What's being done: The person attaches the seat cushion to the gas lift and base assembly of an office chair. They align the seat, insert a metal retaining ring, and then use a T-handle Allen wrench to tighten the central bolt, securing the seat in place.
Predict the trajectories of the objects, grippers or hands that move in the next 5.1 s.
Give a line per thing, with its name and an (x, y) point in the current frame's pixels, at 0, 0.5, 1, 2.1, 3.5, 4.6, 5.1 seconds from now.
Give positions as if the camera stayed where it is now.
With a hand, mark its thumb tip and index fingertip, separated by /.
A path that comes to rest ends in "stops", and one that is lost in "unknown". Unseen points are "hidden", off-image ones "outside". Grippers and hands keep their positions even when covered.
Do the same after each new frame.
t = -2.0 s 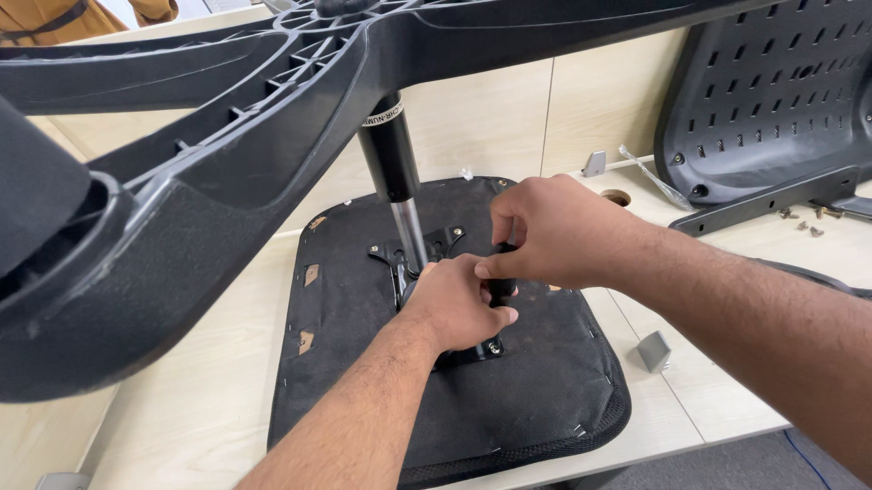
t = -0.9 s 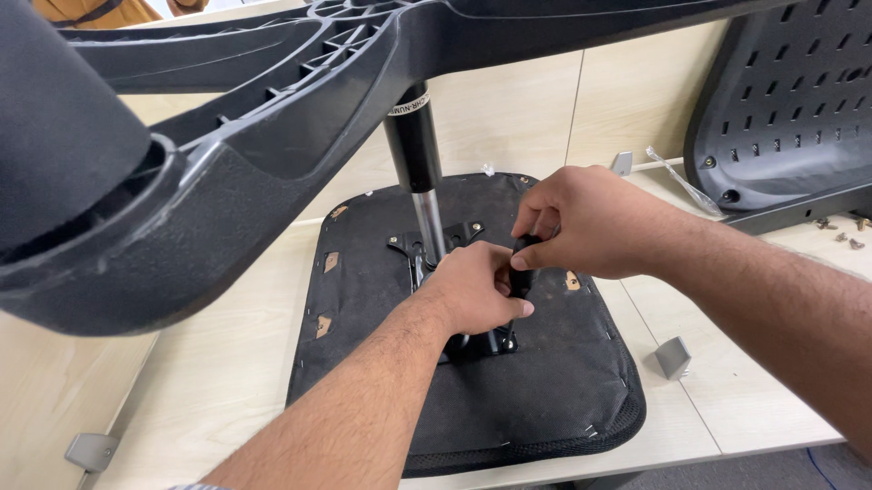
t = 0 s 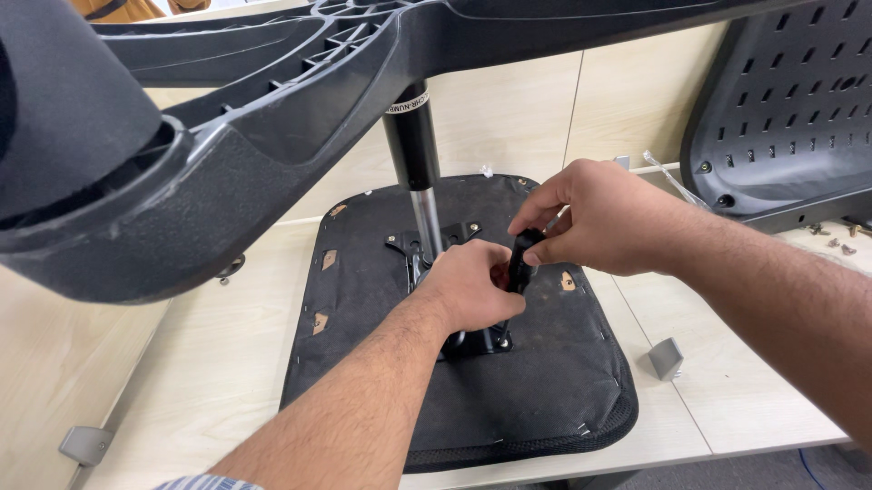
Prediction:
left hand: (515, 307)/(510, 296) (515, 306)/(512, 294) (518, 305)/(517, 288) (533, 315)/(522, 289) (529, 314)/(511, 292) stops
right hand: (520, 262)/(521, 237) (521, 264)/(524, 240) (526, 263)/(529, 238) (530, 286)/(549, 261) (513, 264)/(532, 244) (513, 262)/(523, 237) (508, 264)/(534, 244)

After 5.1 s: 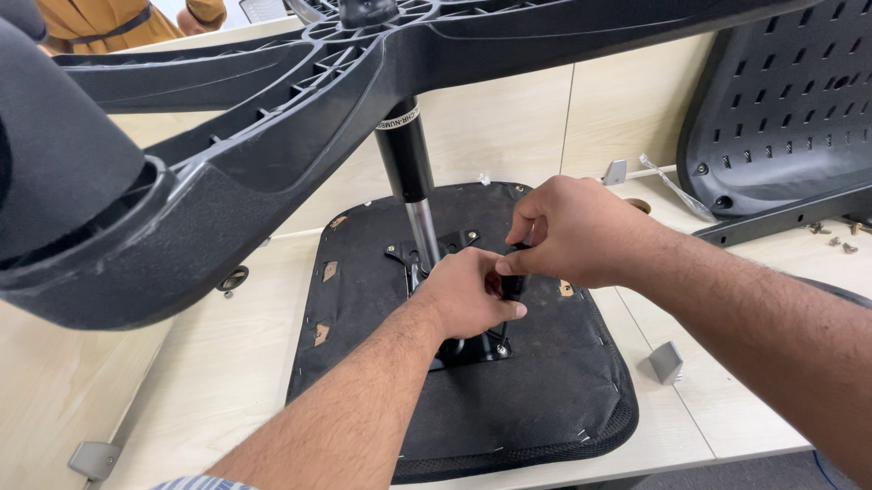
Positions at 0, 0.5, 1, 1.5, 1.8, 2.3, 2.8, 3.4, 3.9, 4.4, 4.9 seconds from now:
right hand: (502, 272)/(529, 252) (513, 272)/(510, 251) (518, 265)/(527, 241) (516, 264)/(531, 243) (519, 271)/(530, 247) (515, 272)/(535, 253) (518, 272)/(538, 254) (514, 280)/(534, 259) (504, 268)/(547, 257) (499, 270)/(526, 248) (502, 274)/(508, 259)

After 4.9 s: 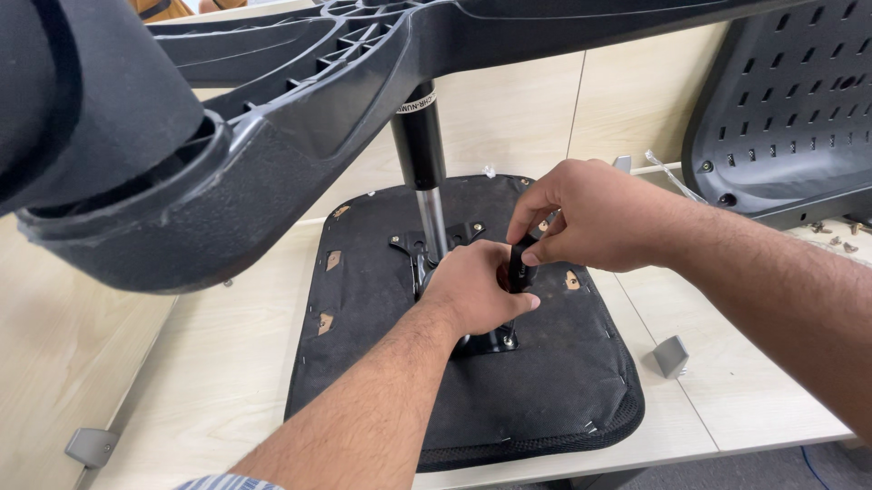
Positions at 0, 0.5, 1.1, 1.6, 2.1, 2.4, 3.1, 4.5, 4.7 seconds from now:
right hand: (516, 265)/(521, 250) (520, 261)/(523, 238) (517, 251)/(566, 252) (529, 275)/(529, 253) (516, 270)/(554, 259) (530, 276)/(526, 254) (506, 259)/(555, 258) (518, 275)/(525, 256) (520, 273)/(529, 249)

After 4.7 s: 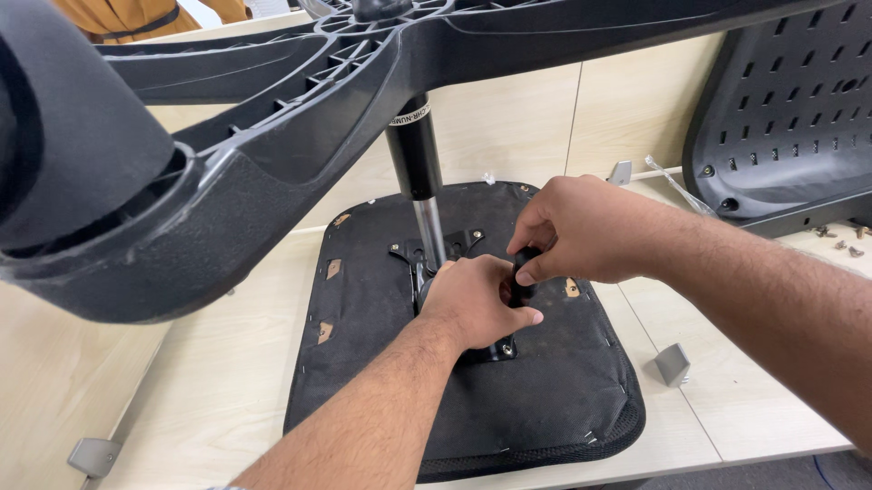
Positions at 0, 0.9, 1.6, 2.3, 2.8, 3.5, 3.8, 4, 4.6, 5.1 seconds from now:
left hand: (539, 321)/(512, 304) (532, 312)/(513, 312) (532, 319)/(510, 317) stops
right hand: (518, 283)/(527, 259) (518, 278)/(514, 243) (506, 278)/(555, 266) (524, 276)/(544, 258) (517, 279)/(549, 259) (517, 275)/(560, 271) (526, 287)/(531, 253) (535, 280)/(533, 258) (504, 285)/(546, 270) (508, 284)/(547, 270)

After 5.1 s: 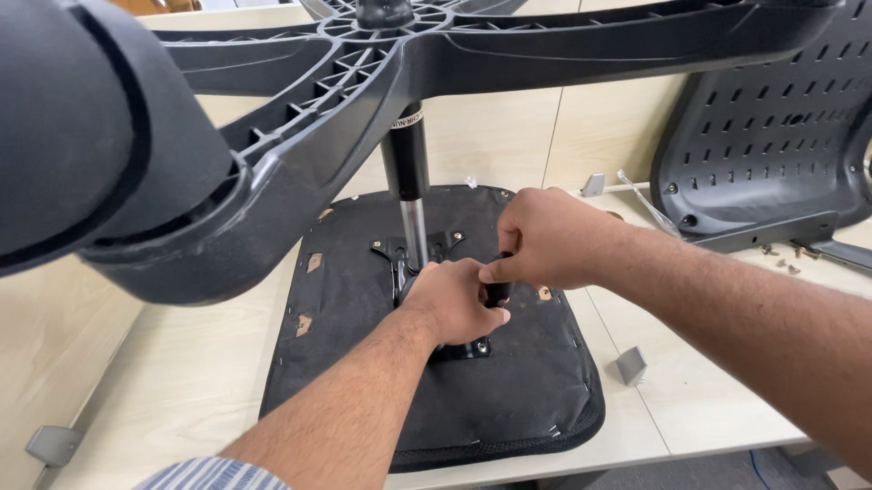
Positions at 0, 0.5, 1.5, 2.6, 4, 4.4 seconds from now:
right hand: (487, 283)/(523, 272) (501, 280)/(499, 261) (501, 282)/(505, 263) (488, 275)/(532, 265) (499, 278)/(518, 263) (495, 274)/(511, 256)

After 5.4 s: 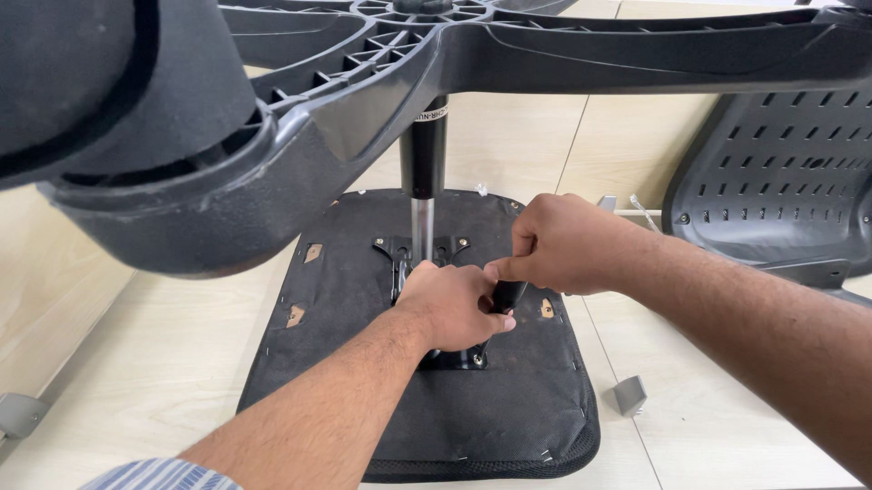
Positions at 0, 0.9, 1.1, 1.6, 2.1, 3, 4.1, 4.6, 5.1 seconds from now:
right hand: (498, 279)/(544, 283) (490, 284)/(548, 283) (496, 300)/(494, 266) (487, 292)/(523, 280) (515, 296)/(499, 273) (487, 279)/(531, 274) (507, 294)/(501, 259) (500, 287)/(530, 276) (515, 295)/(508, 274)

